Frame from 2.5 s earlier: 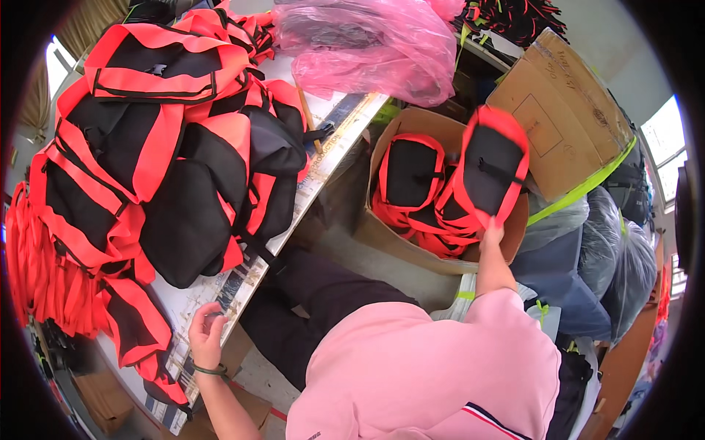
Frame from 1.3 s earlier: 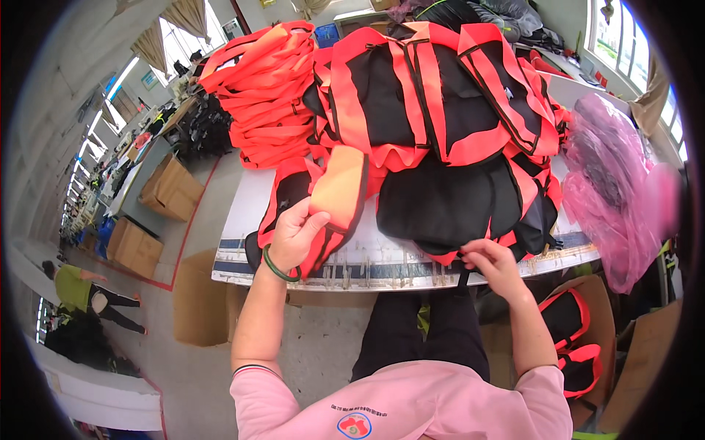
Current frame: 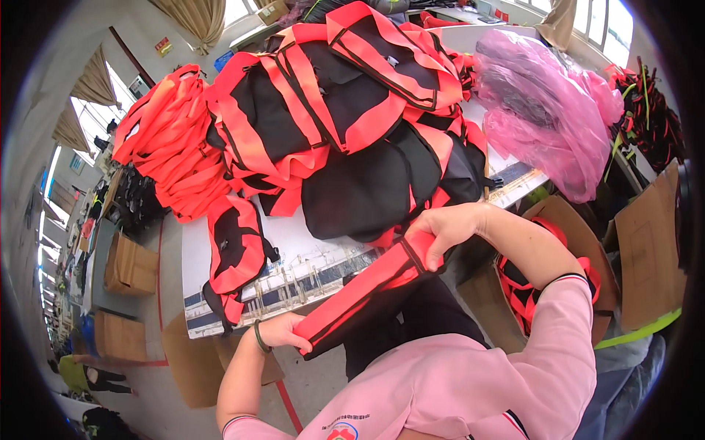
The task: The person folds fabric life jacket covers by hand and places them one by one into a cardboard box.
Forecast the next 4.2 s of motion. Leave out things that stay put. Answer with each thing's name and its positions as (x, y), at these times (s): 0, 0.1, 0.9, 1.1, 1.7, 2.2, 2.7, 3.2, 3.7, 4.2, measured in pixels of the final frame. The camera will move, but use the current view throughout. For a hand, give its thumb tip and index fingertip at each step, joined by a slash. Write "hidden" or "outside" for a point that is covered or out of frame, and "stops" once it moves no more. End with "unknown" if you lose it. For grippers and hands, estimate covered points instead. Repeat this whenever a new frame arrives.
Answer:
black and neon-red life jacket cover: (366, 295) (350, 298) (390, 259) (388, 248) (351, 253) (349, 254) (405, 242) (407, 273) (399, 291) (411, 289)
left hand: (312, 351)/(319, 340) (309, 356)/(315, 344) (369, 345)/(365, 330) (336, 308)/(329, 300) (284, 256)/(285, 259) (284, 272)/(272, 267) (354, 318)/(362, 320) (338, 279)/(371, 286) (347, 272)/(377, 274) (364, 276)/(379, 281)
right hand: (434, 275)/(417, 264) (410, 275)/(398, 251) (419, 181)/(420, 178) (428, 186)/(430, 184) (420, 238)/(409, 220) (424, 220)/(430, 216) (456, 156)/(453, 154) (364, 346)/(365, 345) (418, 228)/(415, 221) (452, 218)/(449, 228)

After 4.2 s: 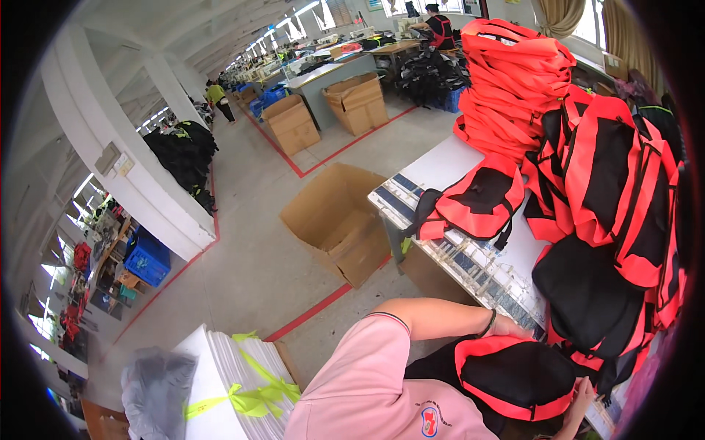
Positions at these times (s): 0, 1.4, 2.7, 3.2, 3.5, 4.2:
black and neon-red life jacket cover: (518, 377) (505, 350) (505, 354) (491, 361) stops
left hand: (532, 335)/(530, 349) (519, 294)/(515, 287) (520, 296)/(520, 288) (504, 300)/(503, 292) (495, 322)/(502, 309) (515, 323)/(515, 314)
right hand: (584, 380)/(576, 381) (568, 372)/(576, 375) (572, 371)/(578, 368) (561, 384)/(565, 380) (552, 382)/(564, 370) (549, 369)/(563, 358)

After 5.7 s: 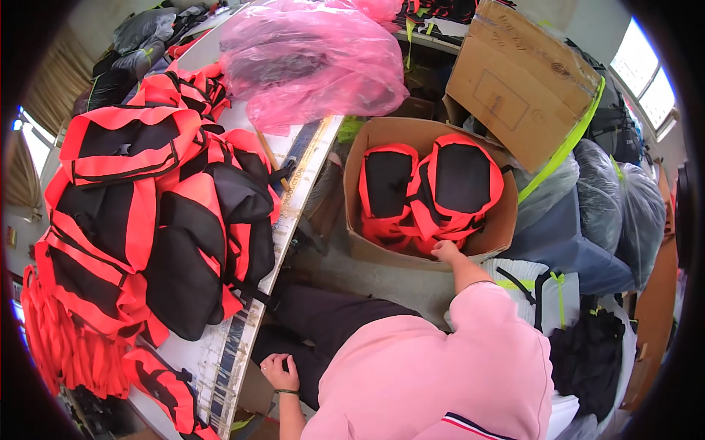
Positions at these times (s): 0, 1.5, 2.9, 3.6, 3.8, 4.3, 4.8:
black and neon-red life jacket cover: (163, 387) (160, 391) (148, 406) (235, 361) (239, 360) (230, 390) (255, 354)
left hand: (290, 359)/(287, 358) (188, 392)/(176, 396) outside (246, 413)/(240, 399) (262, 411)/(262, 404) (178, 439)/(182, 409) (243, 422)/(254, 399)
right hand: (433, 252)/(436, 247) (418, 237)/(418, 237) (288, 293)/(282, 289) (256, 348)/(257, 340) (255, 355)/(245, 343) (222, 376)/(205, 375) (241, 338)/(227, 339)

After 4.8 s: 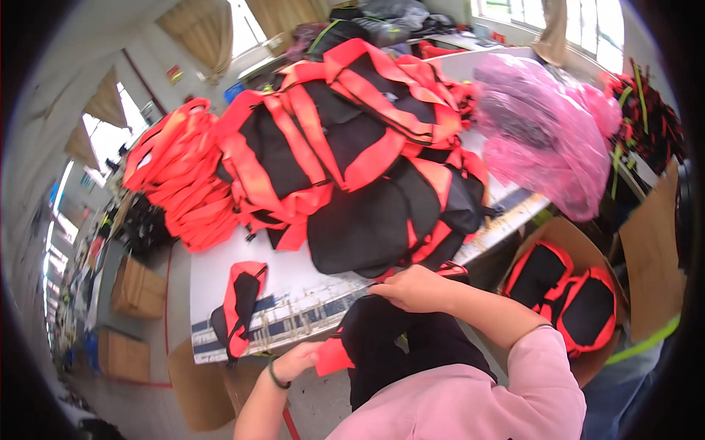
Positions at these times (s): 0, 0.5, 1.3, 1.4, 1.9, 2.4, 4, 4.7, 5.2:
black and neon-red life jacket cover: (380, 319) (362, 341) (336, 349) (332, 350) (324, 348) (344, 295) (412, 308) (400, 326) (412, 337)
left hand: (320, 357)/(341, 349) (335, 358)/(350, 336) (267, 336)/(288, 324) (262, 335)/(283, 325) (234, 331)/(258, 320) (289, 367)/(301, 330) (315, 310)/(351, 317) (357, 300)/(375, 301) (373, 335)/(381, 324)
right hand: (392, 300)/(379, 292) (404, 317)/(391, 311) (411, 350)/(399, 333) (407, 345)/(395, 324) (417, 338)/(397, 321) (414, 213)/(412, 206) (341, 370)/(341, 367) (443, 282)/(436, 277) (469, 295)/(456, 292)

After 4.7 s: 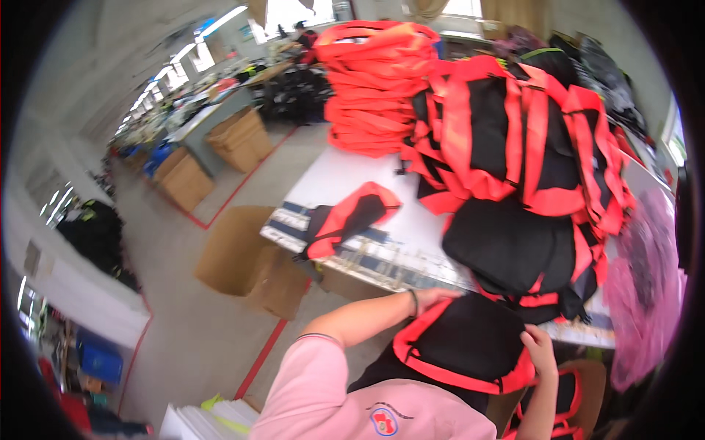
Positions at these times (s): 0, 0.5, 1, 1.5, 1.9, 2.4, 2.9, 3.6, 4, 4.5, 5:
black and neon-red life jacket cover: (467, 342) (471, 359) (492, 350) (471, 304) (462, 314) (460, 313) (457, 317) (453, 322) (512, 329) (561, 415) (561, 415)
black and neon-red life jacket cover: (350, 220) (350, 220) (350, 220) (350, 220) (350, 220) (350, 220) (350, 220) (350, 220) (350, 220) (348, 210) (410, 262)
left hand: (460, 295)/(469, 307) (455, 333)/(464, 330) (451, 369)/(459, 361) (447, 249)/(437, 248) (427, 269)/(425, 263) (417, 281)/(414, 273) (434, 282)/(435, 268) (410, 283)/(410, 278) (416, 286)/(426, 266) (327, 245)/(324, 225) (394, 246)/(392, 232)
right hand: (524, 337)/(521, 330) (530, 364)/(521, 353) (533, 343)/(538, 330) (521, 298)/(533, 292) (525, 303)/(531, 299) (517, 305)/(525, 298) (509, 306)/(519, 299) (514, 319)/(519, 306) (588, 344)/(587, 330) outside (562, 330)/(563, 323)

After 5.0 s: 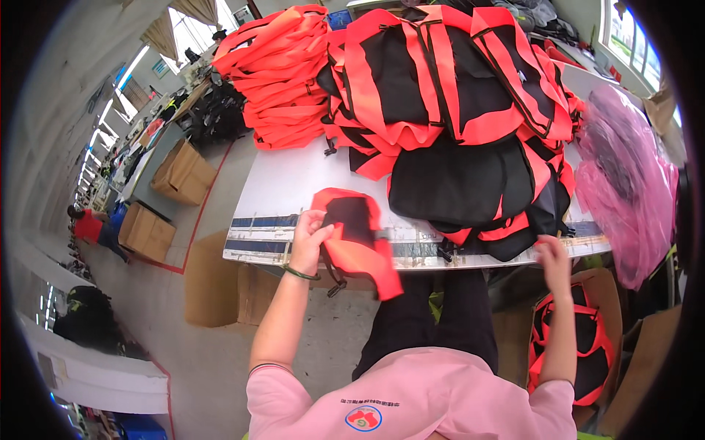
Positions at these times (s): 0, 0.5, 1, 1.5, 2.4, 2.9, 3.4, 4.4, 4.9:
black and neon-red life jacket cover: (352, 236) (368, 258) (383, 265) (407, 274) (424, 315) (407, 305) (396, 296) (470, 247) (433, 249)
left hand: (331, 227)/(324, 214) (331, 233)/(330, 219) (401, 303)/(410, 258) (410, 272)/(422, 267) (405, 336)/(414, 330) (352, 295)/(372, 287) (312, 282)/(344, 260) (409, 323)/(409, 303) (342, 219)/(333, 219)
right hand: (542, 249)/(540, 241) (394, 317)/(386, 303) (412, 284)/(419, 279) (475, 272)/(450, 258) (458, 287)/(464, 272) (509, 306)/(488, 297) (526, 341)/(506, 321) (540, 187)/(543, 181) (541, 231)/(541, 219)

